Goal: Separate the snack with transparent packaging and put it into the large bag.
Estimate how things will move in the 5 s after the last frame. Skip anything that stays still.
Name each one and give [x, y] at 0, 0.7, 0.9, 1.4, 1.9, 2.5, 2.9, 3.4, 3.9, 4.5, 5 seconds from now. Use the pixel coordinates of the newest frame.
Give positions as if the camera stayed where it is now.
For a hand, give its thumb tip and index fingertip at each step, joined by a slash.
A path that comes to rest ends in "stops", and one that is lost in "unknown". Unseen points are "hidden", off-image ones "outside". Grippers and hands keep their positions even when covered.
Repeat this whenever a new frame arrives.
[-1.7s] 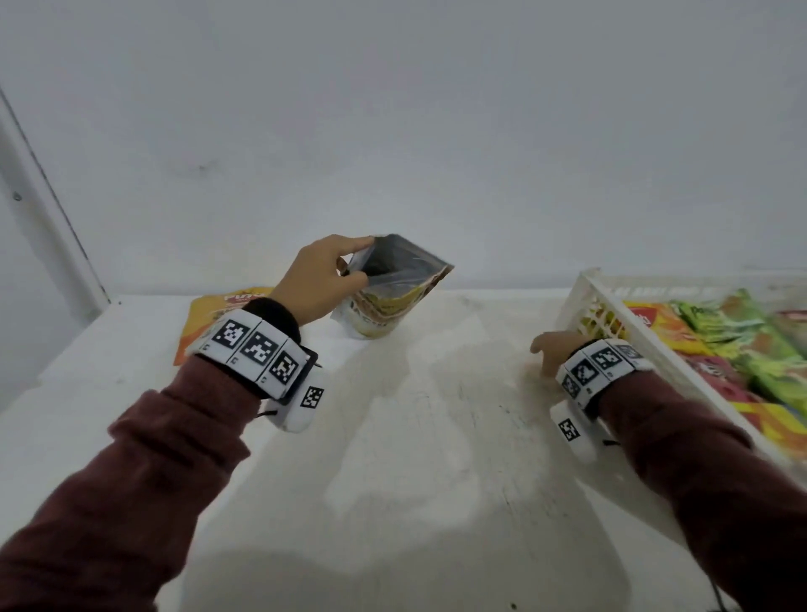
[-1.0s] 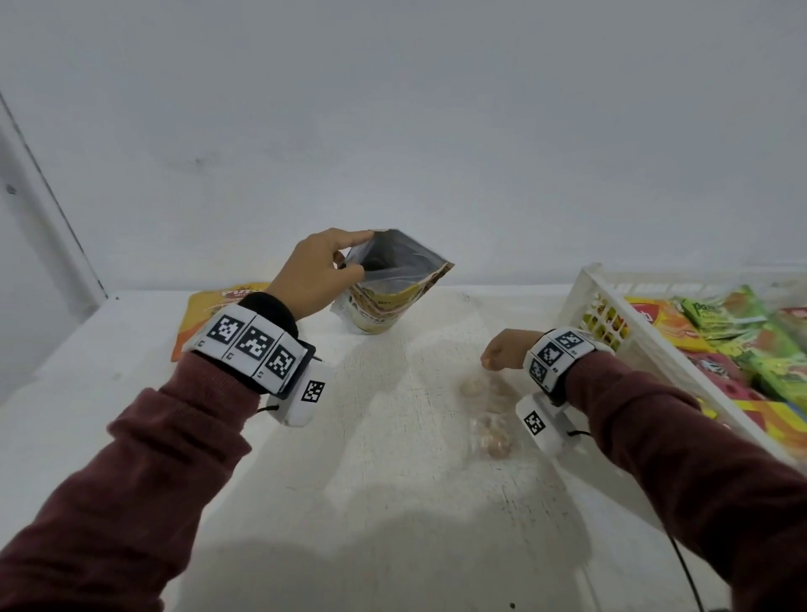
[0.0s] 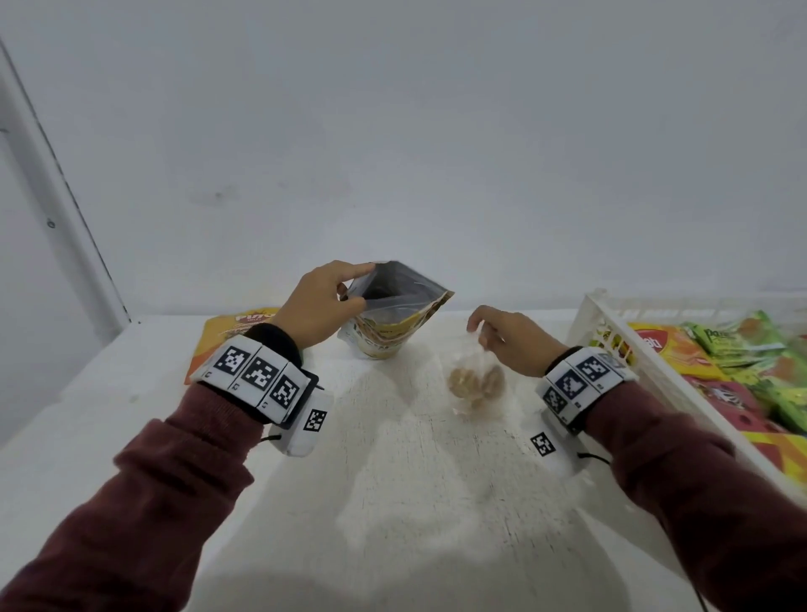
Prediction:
jackfruit chips pouch: [393, 309] [391, 307] [390, 307] [379, 325] [368, 328] [370, 330] [369, 327] [363, 325] [364, 325] [376, 321] [387, 345]
small transparent snack packet: [477, 381] [464, 380] [463, 386] [475, 333] [364, 228] [374, 271] [365, 270] hidden hidden hidden hidden
left hand: [360, 298]/[376, 262] [371, 292]/[379, 258] [368, 289]/[376, 256] [343, 264]/[357, 255] [340, 258]/[354, 262] [372, 321]/[376, 240] [368, 317]/[361, 253] [356, 315]/[350, 267] [355, 296]/[338, 271] [371, 293]/[368, 279] [372, 292]/[369, 290]
right hand: [494, 336]/[470, 334] [457, 393]/[459, 353] [459, 412]/[454, 361] [477, 337]/[469, 308] [353, 256]/[364, 203] [372, 297]/[368, 252] [368, 311]/[367, 275] [362, 321]/[348, 288] [359, 313]/[358, 302] [381, 298]/[407, 253] [389, 336]/[381, 310]

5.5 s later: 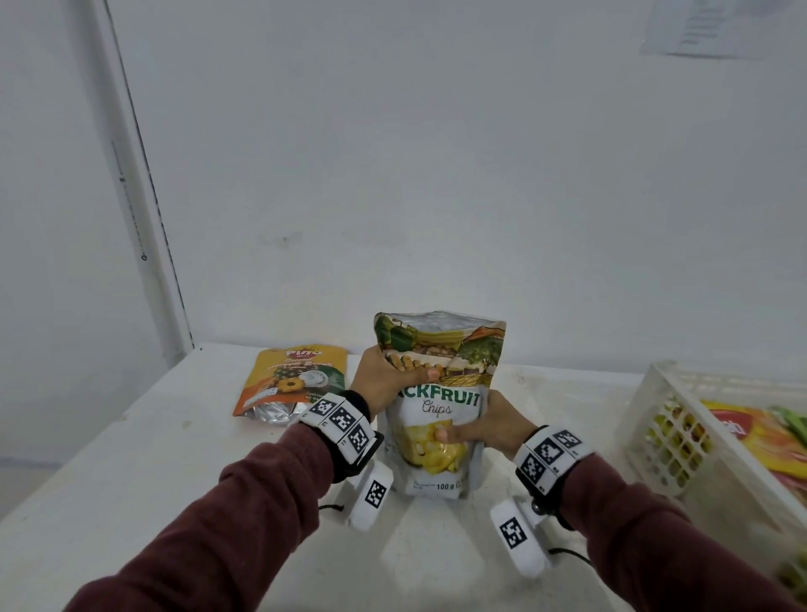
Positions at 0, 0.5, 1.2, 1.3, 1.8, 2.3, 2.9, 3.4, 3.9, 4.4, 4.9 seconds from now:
jackfruit chips pouch: [438, 405] [428, 405] [422, 407] [421, 408] [407, 413] [394, 414] [391, 411] [388, 410] [391, 408] [382, 410] [370, 404]
left hand: [438, 371]/[430, 346] [428, 389]/[420, 358] [389, 322]/[401, 327] [392, 321]/[405, 327] [376, 324]/[389, 334] [364, 321]/[377, 333] [354, 320]/[369, 333] [352, 319]/[364, 335] [359, 329]/[368, 329] [383, 401]/[374, 397] [376, 407]/[382, 391]
right hand: [432, 437]/[427, 401] [447, 375]/[463, 335] [406, 314]/[409, 287] [388, 316]/[389, 305] [383, 311]/[384, 317] [399, 316]/[402, 324] [417, 318]/[422, 329] [429, 329]/[437, 341] [437, 330]/[445, 338] [369, 411]/[380, 397] [354, 422]/[370, 387]

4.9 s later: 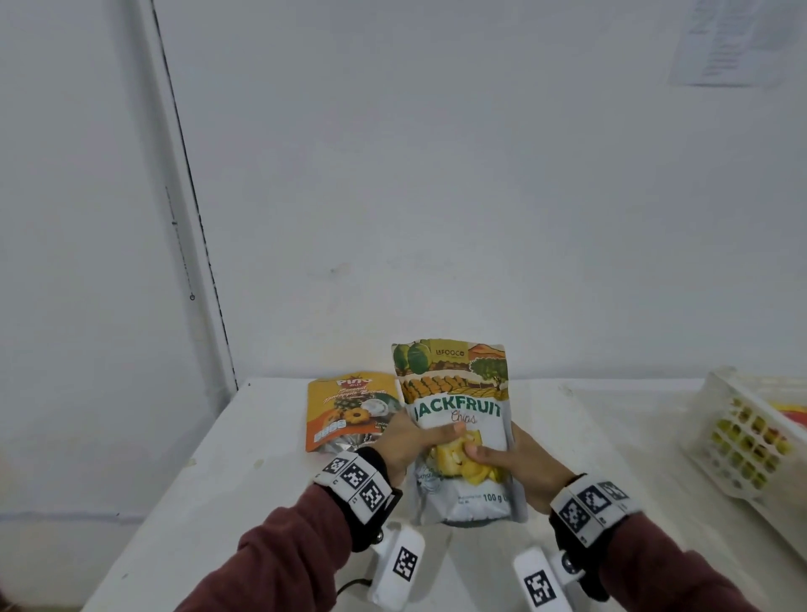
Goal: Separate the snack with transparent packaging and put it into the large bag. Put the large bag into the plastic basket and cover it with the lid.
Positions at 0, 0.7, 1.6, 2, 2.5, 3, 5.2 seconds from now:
jackfruit chips pouch: [458, 430] [486, 381] [491, 416] [521, 460] [665, 463] outside outside
orange pineapple biscuit pouch: [353, 411] [366, 411] [366, 453] [391, 482] [516, 425] outside outside
left hand: [467, 434]/[459, 416] [365, 417]/[326, 420] [366, 459]/[338, 467] [385, 493]/[368, 477] [536, 454]/[484, 403] outside outside
right hand: [460, 451]/[450, 414] [496, 397]/[484, 376] [502, 437]/[489, 406] [530, 494]/[520, 451] [710, 507]/[705, 445] outside outside

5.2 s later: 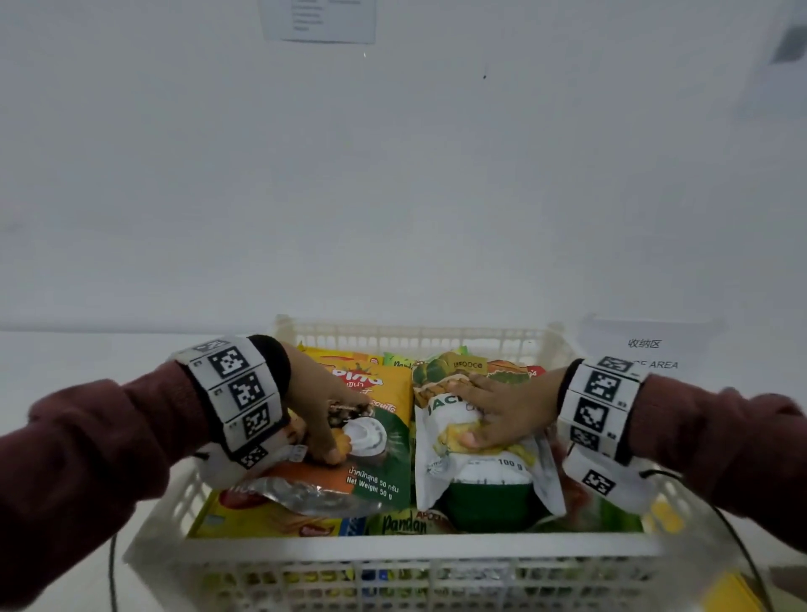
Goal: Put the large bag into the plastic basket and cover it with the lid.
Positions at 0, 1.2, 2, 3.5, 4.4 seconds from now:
jackfruit chips pouch: [482, 439] [15, 373] stops
orange pineapple biscuit pouch: [347, 435] outside stops
white plastic basket of snacks: [422, 473] [419, 465] [327, 514] outside [50, 401]
left hand: [347, 457]/[368, 397] [257, 387]/[236, 386] [28, 506]/outside outside outside
right hand: [459, 438]/[449, 382] [588, 400]/[614, 402] [485, 387]/[511, 388] [149, 348]/[152, 344] [152, 337]/[172, 332]

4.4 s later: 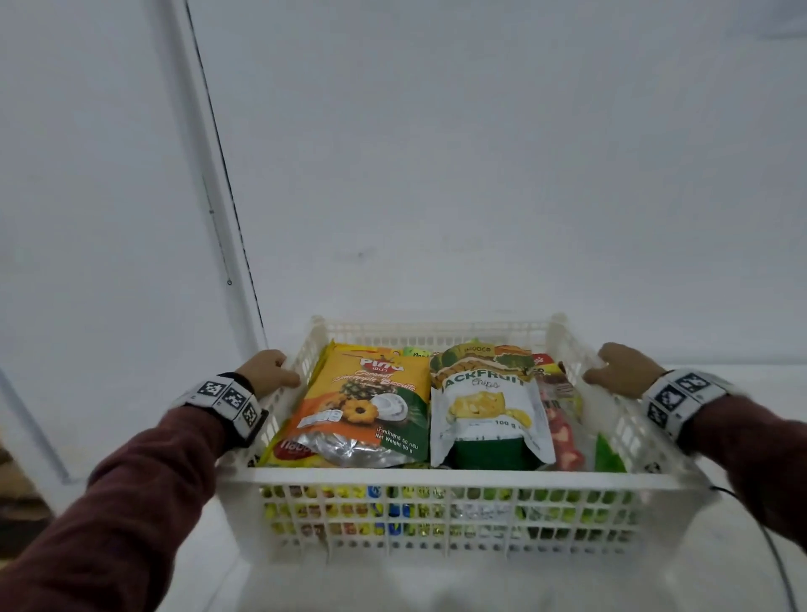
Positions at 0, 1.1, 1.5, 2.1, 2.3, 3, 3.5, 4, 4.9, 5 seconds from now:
translucent lattice lid: hidden outside outside outside outside outside outside outside [514, 433] [499, 417]
left hand: [296, 382]/[283, 376] outside/[786, 404] outside outside/[769, 453] [784, 466]/[757, 456] outside/[774, 397] outside outside [293, 518]/[248, 454] [273, 471]/[248, 422]
right hand: [583, 374]/[601, 368] outside outside outside outside outside outside outside [723, 409]/[746, 434] [738, 395]/[720, 414]

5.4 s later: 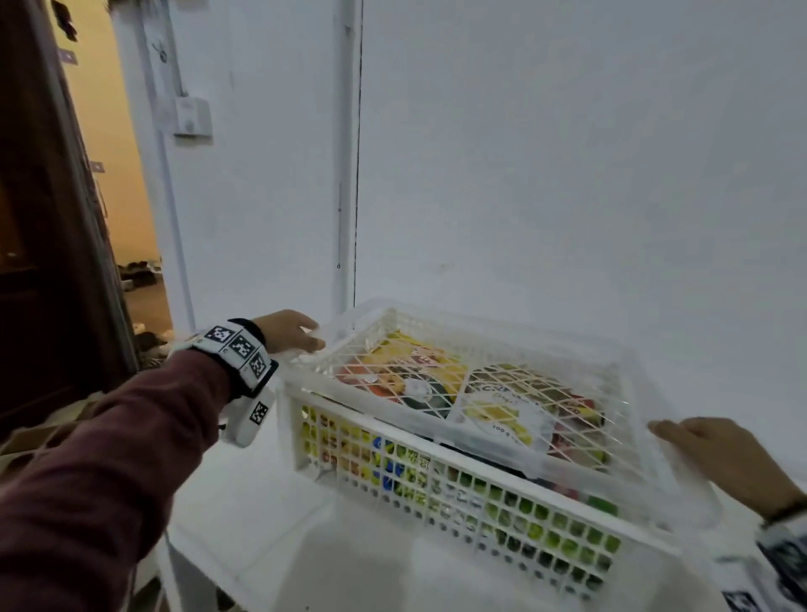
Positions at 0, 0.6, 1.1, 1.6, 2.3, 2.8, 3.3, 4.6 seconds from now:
white plastic basket of snacks: [467, 448] [467, 448] [467, 448] [452, 443] [528, 549] outside hidden hidden
translucent lattice lid: [485, 397] [469, 400] [462, 394] [464, 397] [545, 490] outside hidden hidden
left hand: [322, 344]/[312, 327] [330, 347]/[320, 341] [349, 347]/[338, 362] [349, 352]/[336, 369] [413, 381]/[396, 397] [644, 497]/[605, 510] outside unknown
right hand: [651, 425]/[697, 459] [629, 442]/[665, 479] [629, 433]/[654, 458] [623, 450]/[658, 480] outside unknown

